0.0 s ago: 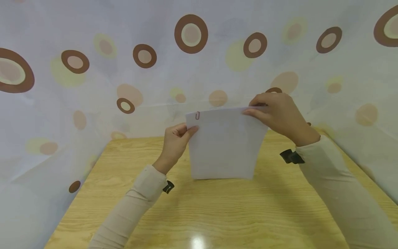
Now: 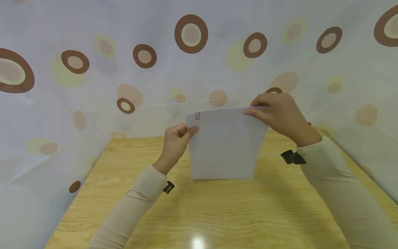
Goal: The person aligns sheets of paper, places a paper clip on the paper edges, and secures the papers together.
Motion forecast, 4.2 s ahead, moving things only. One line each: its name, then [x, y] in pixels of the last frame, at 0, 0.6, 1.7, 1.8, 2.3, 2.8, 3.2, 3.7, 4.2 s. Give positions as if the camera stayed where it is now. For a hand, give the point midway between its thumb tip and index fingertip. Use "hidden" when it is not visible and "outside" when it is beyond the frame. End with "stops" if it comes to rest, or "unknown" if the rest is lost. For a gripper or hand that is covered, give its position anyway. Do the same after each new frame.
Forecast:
stack of white paper sheets: [225, 145] [226, 145] [224, 141] [225, 141] [226, 139] [226, 157] [226, 164] [226, 170] [227, 172]
red paper clip: [198, 116] [196, 118] [193, 110] [193, 110] [201, 98] [200, 120] [201, 130] [202, 140] [203, 143]
left hand: [203, 127] [202, 129] [199, 166] [199, 168] [200, 170] [202, 186] [203, 190] stops
right hand: [251, 113] [256, 130] [249, 167] [249, 167] [255, 172] [258, 184] [260, 187] stops

